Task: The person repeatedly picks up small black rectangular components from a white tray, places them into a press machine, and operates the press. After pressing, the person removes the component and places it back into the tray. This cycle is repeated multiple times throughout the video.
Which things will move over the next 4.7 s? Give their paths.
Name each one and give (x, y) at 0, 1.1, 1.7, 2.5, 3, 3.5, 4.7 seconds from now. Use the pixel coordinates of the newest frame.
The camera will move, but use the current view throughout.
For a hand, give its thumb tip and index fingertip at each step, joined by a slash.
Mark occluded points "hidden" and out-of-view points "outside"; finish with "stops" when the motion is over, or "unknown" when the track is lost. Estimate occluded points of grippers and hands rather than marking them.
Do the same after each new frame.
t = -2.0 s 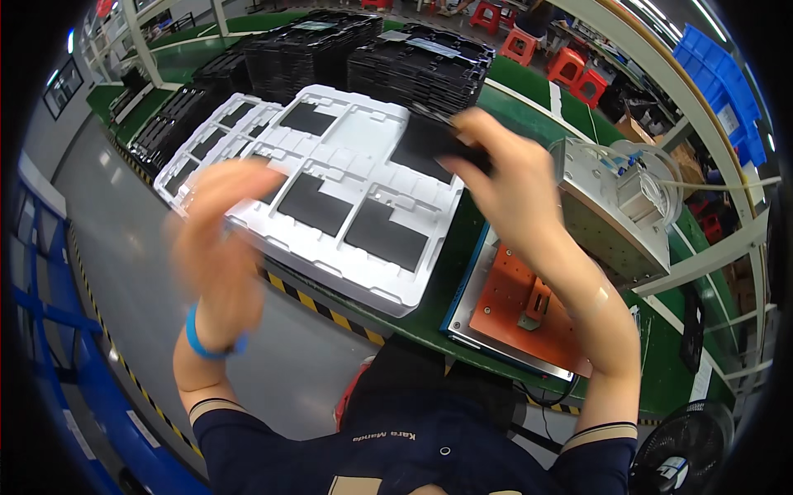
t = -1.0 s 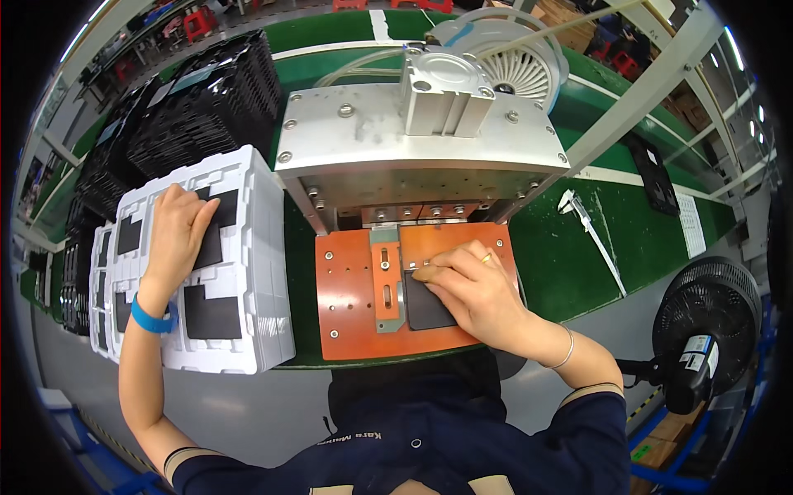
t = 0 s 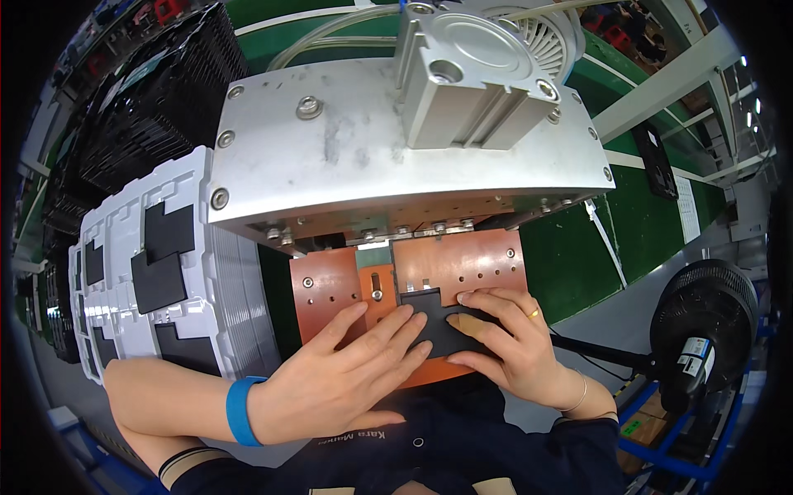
black L-shaped battery cell: (441, 325) (436, 293) (439, 303) (438, 293) (439, 279) (489, 295) (98, 249)
left hand: (398, 419)/(421, 344) (401, 391)/(424, 323) (400, 388)/(424, 326) (400, 383)/(424, 323) (406, 378)/(426, 317) (390, 365)/(400, 332) (74, 256)/(77, 242)
right hand: (453, 355)/(455, 317) (448, 319)/(459, 291) (448, 322)/(463, 295) (450, 319)/(468, 298) (459, 309)/(464, 277) (507, 307)/(529, 282) (491, 241)/(491, 214)

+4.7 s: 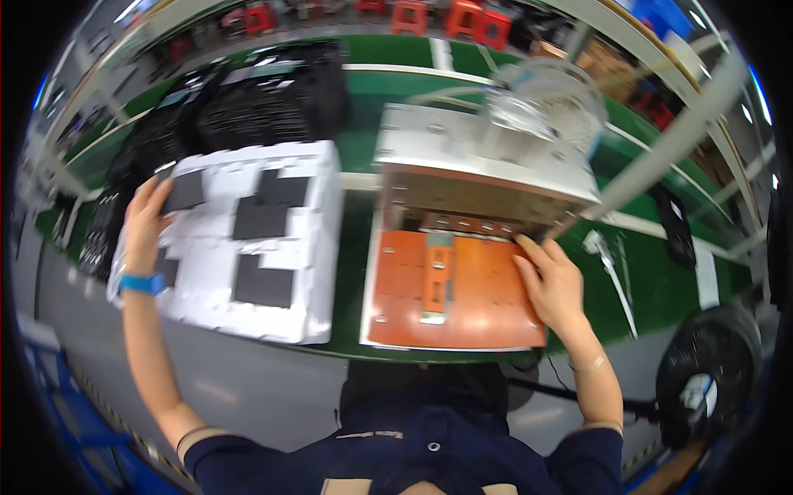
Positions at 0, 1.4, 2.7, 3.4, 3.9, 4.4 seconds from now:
black L-shaped battery cell: (182, 192) (226, 190) stops
black L-shaped battery cell: (260, 219) (493, 292) (476, 298) (473, 275) (473, 286) (472, 282)
left hand: (163, 182)/(166, 176) (297, 244)/(307, 208) (428, 376)/(459, 319) (436, 354)/(459, 301) stops
right hand: (520, 260)/(522, 240) (500, 323)/(503, 286) (485, 326)/(491, 291) (481, 309)/(487, 281) stops

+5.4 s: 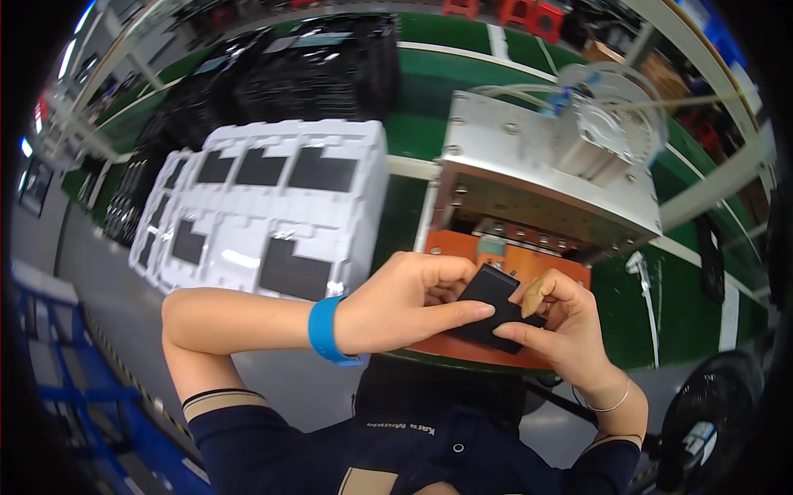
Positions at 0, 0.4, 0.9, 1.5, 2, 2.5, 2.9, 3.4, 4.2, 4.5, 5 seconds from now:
black L-shaped battery cell: (493, 307) (219, 247) (229, 255) stops
black L-shaped battery cell: (294, 271) (294, 271) (283, 264) (543, 318) (510, 325) (513, 329) (515, 325) (516, 326) (515, 286) (514, 288) (513, 298)
black L-shaped battery cell: (188, 243) (193, 245) (199, 248) (267, 209) (281, 199) stops
left hand: (469, 313)/(474, 295) (205, 230)/(201, 207) (210, 219)/(204, 222) (291, 170)/(267, 184) (453, 351)/(473, 321) (460, 389)/(498, 337) (458, 389)/(492, 336) (456, 389)/(490, 334) (464, 373)/(498, 308) (469, 372)/(497, 313) unknown
right hand: (500, 330)/(521, 308) (330, 290)/(338, 255) (304, 284)/(311, 250) (551, 322)/(554, 296) (519, 312)/(514, 296) (519, 312)/(513, 284) (530, 314)/(529, 294) (526, 327)/(539, 291) (521, 320)/(532, 294) (520, 324)/(531, 297) (521, 325)/(533, 302)

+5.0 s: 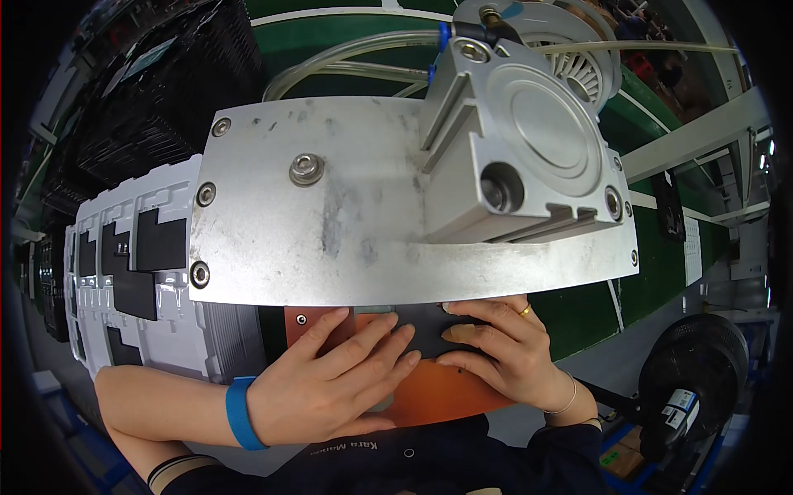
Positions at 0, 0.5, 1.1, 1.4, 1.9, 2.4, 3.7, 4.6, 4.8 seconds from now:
black L-shaped battery cell: (429, 330) (431, 319) (419, 357) (106, 320) (110, 329) (96, 347) stops
black L-shaped battery cell: (135, 292) (135, 292) (135, 292) (135, 292) (132, 275) (430, 368) (437, 360) (431, 323) (429, 323)
right hand: (444, 363)/(454, 337) (447, 354)/(451, 332) (432, 391)/(459, 368) (248, 384)/(232, 331) (163, 293)/(146, 263) (452, 388)/(451, 370) (444, 353)/(446, 321) (443, 360)/(451, 332) (442, 360)/(452, 334)

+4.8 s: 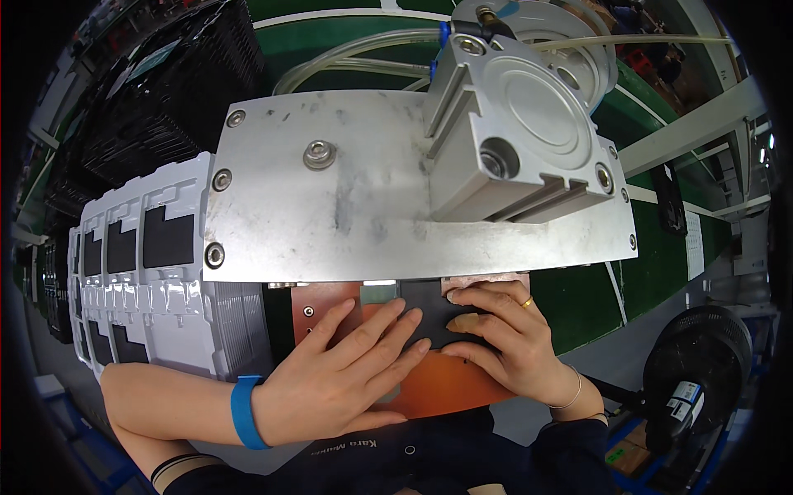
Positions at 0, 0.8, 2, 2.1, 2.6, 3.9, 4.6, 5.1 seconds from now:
black L-shaped battery cell: (434, 314) (435, 323) (448, 311) (463, 319) (490, 317) (360, 255) (367, 291) (362, 291)
digital caliper: (613, 285) (613, 285) (613, 285) (613, 285) (613, 285) (593, 240) (516, 362) (505, 361)
right hand: (447, 352)/(456, 326) (449, 354)/(462, 330) (457, 347)/(466, 319) (478, 342)/(493, 312) (513, 338)/(538, 322) (594, 262)/(603, 253) (513, 358)/(544, 323) (504, 358)/(536, 328)

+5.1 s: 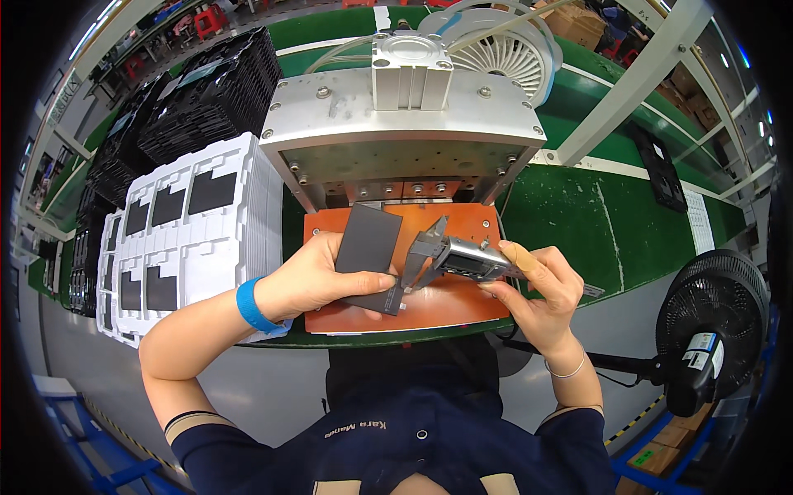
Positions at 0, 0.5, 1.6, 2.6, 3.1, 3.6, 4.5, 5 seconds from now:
black L-shaped battery cell: (169, 205) (169, 205) (169, 205) (169, 205) (169, 188) (159, 182) (111, 266) (111, 265)
black L-shaped battery cell: (161, 290) (161, 290) (161, 290) (161, 290) (163, 272) (162, 273) (135, 256) (137, 260)
black L-shaped battery cell: (130, 292) (130, 292) (130, 292) (130, 292) (121, 276) (114, 285) (137, 302) (140, 304)
black L-shaped battery cell: (367, 256) (365, 256) (239, 209) (240, 251) (238, 247) (236, 250) (141, 215) (140, 219)
digital caliper: (472, 262) (473, 264) (591, 214) (595, 229) stops
white plastic tray: (176, 243) (176, 243) (176, 243) (176, 243) (171, 235) (158, 234) (120, 266) (119, 271)
left hand: (390, 284)/(391, 274) (388, 281)/(389, 273) (208, 256)/(218, 235) (131, 255)/(129, 253) (109, 217)/(118, 230) (100, 216)/(109, 214) (113, 314)/(110, 328) (124, 318)/(113, 322)
right hand: (484, 283)/(500, 240) (485, 287)/(503, 244) (589, 238)/(600, 215) (566, 222)/(575, 208) (528, 248)/(529, 238) (536, 247)/(535, 240) (542, 247)/(541, 240) (543, 244)/(540, 235)

